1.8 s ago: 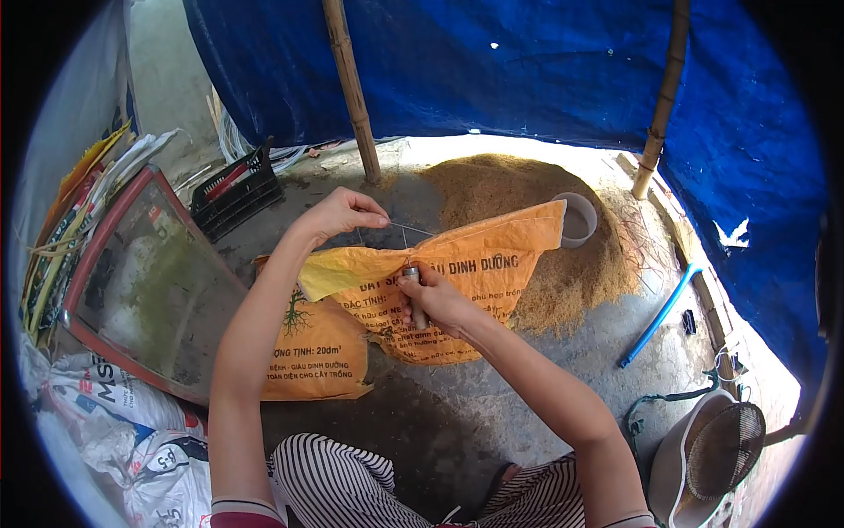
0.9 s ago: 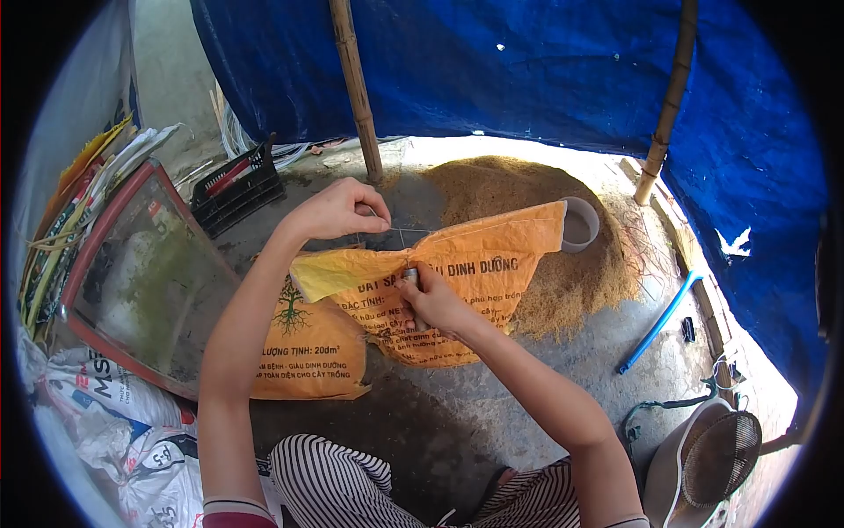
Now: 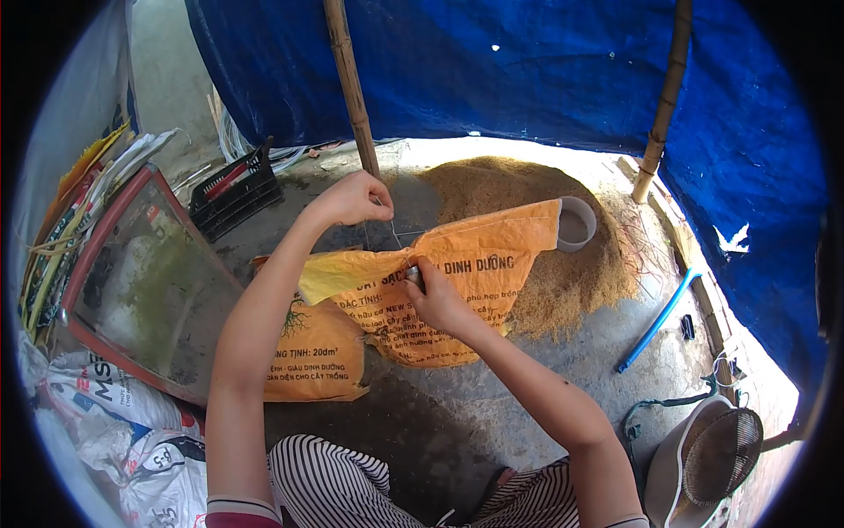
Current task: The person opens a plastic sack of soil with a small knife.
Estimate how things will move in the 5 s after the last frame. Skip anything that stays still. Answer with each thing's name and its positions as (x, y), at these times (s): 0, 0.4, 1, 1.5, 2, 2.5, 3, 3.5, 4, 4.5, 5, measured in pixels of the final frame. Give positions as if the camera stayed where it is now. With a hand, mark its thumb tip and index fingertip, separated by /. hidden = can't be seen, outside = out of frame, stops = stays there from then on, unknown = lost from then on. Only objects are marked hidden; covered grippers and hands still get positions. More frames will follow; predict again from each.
small wooden-handled knife or awl: (414, 277) (419, 268) (415, 269) (414, 267) (414, 264) (418, 262) (427, 266) (430, 266) (446, 260) (439, 236) (430, 236)
thin white string: (394, 230) (393, 220) (391, 220) (405, 224) (405, 221) (406, 218) (408, 226) (409, 234) (411, 242) (409, 245) (402, 235)
left hand: (387, 218)/(384, 212) (372, 208)/(371, 205) (366, 194)/(369, 185) (391, 231)/(390, 227) (387, 231)/(388, 226) (400, 247)/(388, 228) (396, 223)/(387, 211) (379, 214)/(367, 210) (381, 216)/(369, 210) (390, 239)/(388, 233) (389, 241)/(382, 238)
right hand: (409, 282)/(411, 266) (406, 270)/(415, 259) (404, 267)/(414, 268) (401, 271)/(410, 264) (400, 263)/(401, 269) (406, 254)/(414, 249) (423, 244)/(400, 234) (422, 259)/(415, 231) (436, 274)/(431, 272) (420, 238)/(427, 238) (409, 236)/(416, 238)

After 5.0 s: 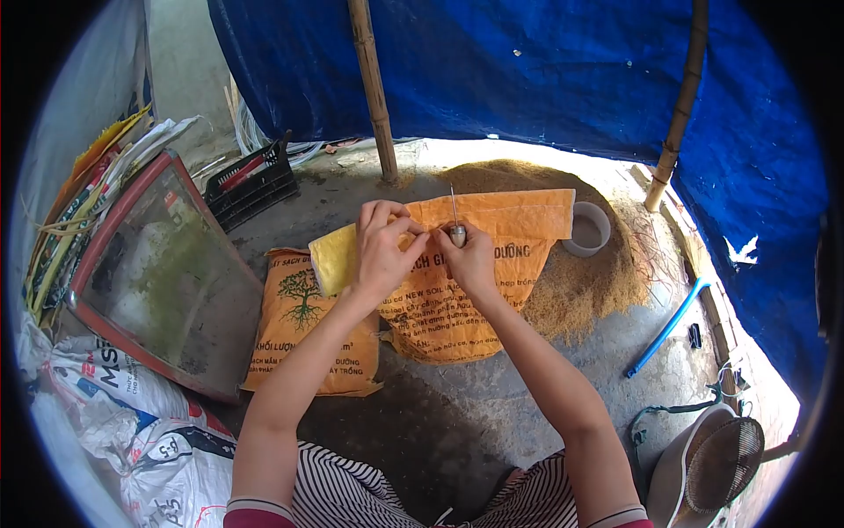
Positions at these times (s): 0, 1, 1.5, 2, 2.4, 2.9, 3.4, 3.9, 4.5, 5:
small wooden-handled knife or awl: (458, 234) (459, 252) (465, 246) (465, 236) (472, 223) (470, 263) (472, 220) (472, 213) stops
thin white string: (431, 231) (433, 236) (433, 233) (424, 239) (344, 189) (270, 222) (435, 198) (400, 219) (359, 210) hidden
left hand: (419, 236)/(412, 232) (424, 238)/(425, 230) (426, 239)/(420, 227) (405, 228)/(404, 231) (243, 162)/(263, 169) (209, 194)/(213, 192) (426, 193)/(427, 198) (394, 220)/(393, 226) (323, 203)/(319, 203) (436, 245)/(416, 231)
right hand: (437, 233)/(443, 235) (437, 227)/(434, 234) (439, 227)/(432, 234) (440, 225)/(433, 229) (455, 218)/(459, 215) (447, 272)/(439, 270) (471, 223)/(465, 193) (471, 220)/(468, 205) (464, 228)/(467, 211) (462, 224)/(469, 214)

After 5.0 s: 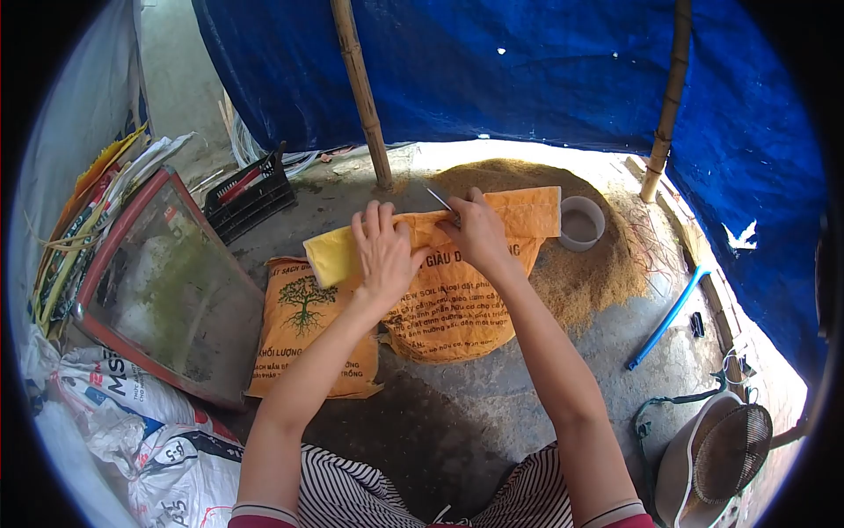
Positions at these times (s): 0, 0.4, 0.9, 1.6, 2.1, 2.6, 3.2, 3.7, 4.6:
orange soil sack with folded top: (444, 272) (445, 271) (444, 272) (445, 274) (445, 274) (445, 274) (442, 274) (449, 273) (485, 244)
small wooden-handled knife or awl: (451, 213) (455, 212) (454, 213) (451, 217) (452, 212) (455, 212) (464, 210) (509, 201) (615, 184)
thin white string: hidden hidden hidden hidden hidden hidden (368, 213) (382, 204) hidden
left hand: (421, 245)/(402, 233) (390, 231)/(379, 231) (368, 207)/(361, 211) (417, 217)/(402, 220) (415, 240)/(394, 236) (393, 236)/(385, 233) (364, 234)/(357, 230) (394, 221)/(380, 189) (429, 195)/(415, 178)
right hand: (446, 223)/(452, 214) (450, 224)/(454, 212) (449, 224)/(452, 213) (445, 232)/(450, 221) (444, 225)/(452, 215) (449, 224)/(455, 215) (460, 219)/(463, 207) (502, 211)/(507, 199) (591, 179)/(589, 179)

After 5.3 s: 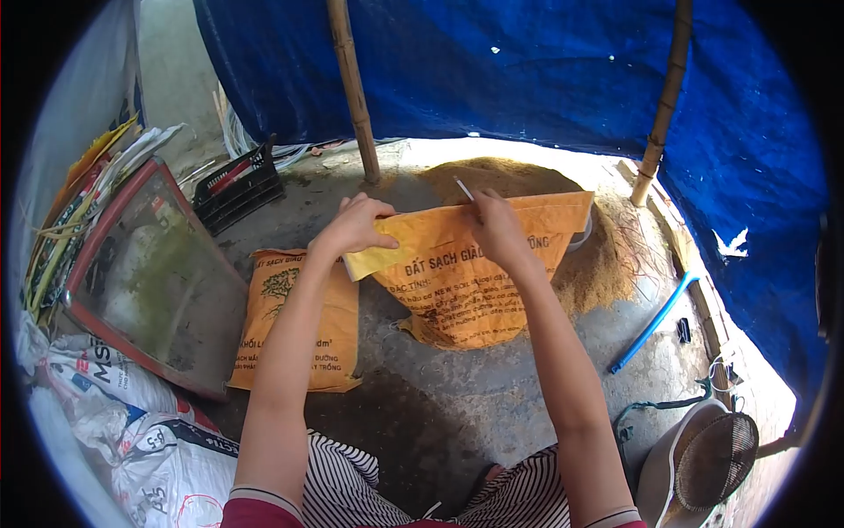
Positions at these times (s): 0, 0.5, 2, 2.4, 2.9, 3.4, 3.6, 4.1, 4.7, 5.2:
orange soil sack with folded top: (467, 268) (454, 266) (460, 269) (464, 268) (463, 267) (498, 255) (506, 260) (494, 254) (464, 270) (469, 270)
small wooden-handled knife or awl: (471, 199) (478, 201) (449, 262) (445, 259) (439, 267) (442, 257) stops
left hand: (398, 237)/(390, 221) (357, 235)/(351, 232) (417, 228)/(407, 215) (414, 228)/(410, 221) (413, 227)/(408, 219) (415, 220)/(417, 213) (420, 222)/(422, 215) (421, 221)/(423, 215) (409, 235)/(414, 217) (421, 247)/(437, 204)
right hand: (468, 214)/(465, 201) (461, 208)/(468, 201) (440, 266)/(438, 250) (438, 262)/(436, 254) (433, 251)/(419, 252) (432, 260)/(433, 268) (437, 252)/(434, 273) (427, 242)/(429, 265) (417, 243)/(420, 261) (432, 261)/(449, 237)

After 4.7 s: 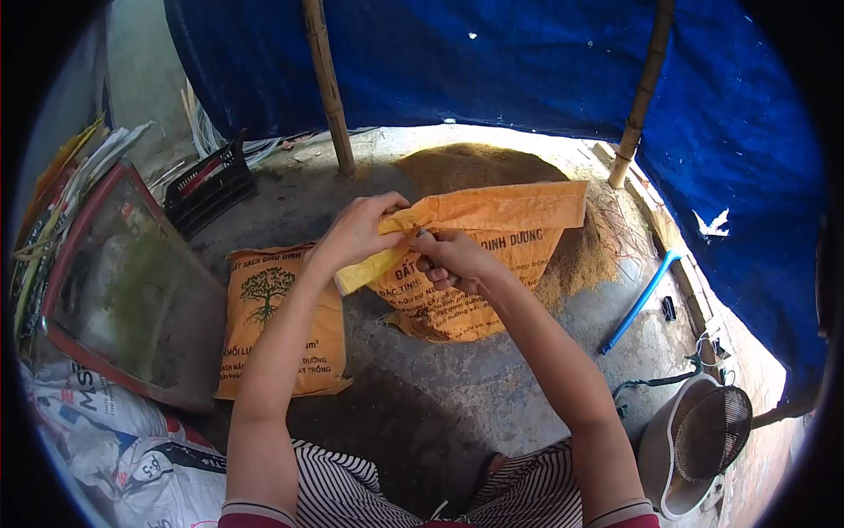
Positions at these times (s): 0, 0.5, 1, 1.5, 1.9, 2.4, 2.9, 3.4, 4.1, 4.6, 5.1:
small wooden-handled knife or awl: (429, 251) (433, 248) (434, 254) (429, 247) (430, 247) (432, 250) (433, 248) (431, 247) (428, 256) (451, 250) (438, 270)
thin white string: hidden hidden (409, 224) (405, 213) (402, 212) (408, 211) (395, 213) (402, 207) hidden hidden hidden
left hand: (402, 227)/(405, 208) (416, 239)/(430, 193) (410, 190)/(424, 206) (395, 207)/(396, 219) (386, 213)/(385, 209) (404, 198)/(403, 191) (375, 211)/(379, 206) (405, 234)/(389, 212) (394, 208)/(380, 202) (403, 203)/(388, 198) (393, 210)/(374, 208)
right hand: (411, 235)/(415, 254) (429, 254)/(445, 227) (428, 261)/(440, 226) (429, 263)/(432, 212) (430, 261)/(434, 207) (431, 263)/(431, 213) (437, 264)/(429, 214) (426, 254)/(445, 200) (425, 248)/(418, 225) (443, 230)/(413, 216) (422, 240)/(414, 216)

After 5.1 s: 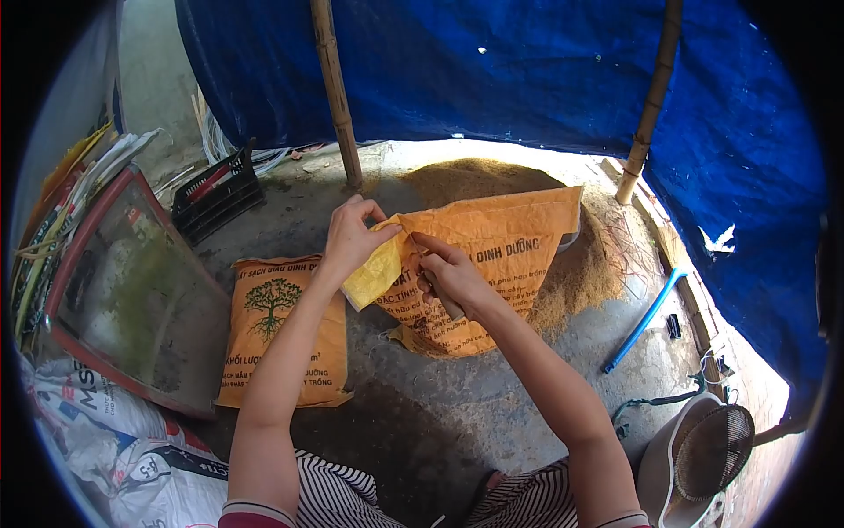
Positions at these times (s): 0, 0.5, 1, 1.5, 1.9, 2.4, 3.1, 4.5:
small wooden-handled knife or awl: (439, 290) (439, 289) (461, 282) (442, 291) (446, 285) (455, 285) (454, 280) (462, 292)
left hand: (396, 229)/(377, 226) (397, 229)/(379, 225) (399, 228)/(380, 225) (393, 241)/(384, 219) (402, 241)/(393, 233) (408, 226)/(399, 221) (410, 221)/(406, 219) (393, 238)/(391, 233)
right hand: (424, 260)/(417, 235) (424, 255)/(408, 244) (437, 253)/(412, 236) (424, 261)/(405, 240) (422, 262)/(401, 245) (433, 259)/(415, 239) (432, 250)/(414, 232) (437, 259)/(418, 242)

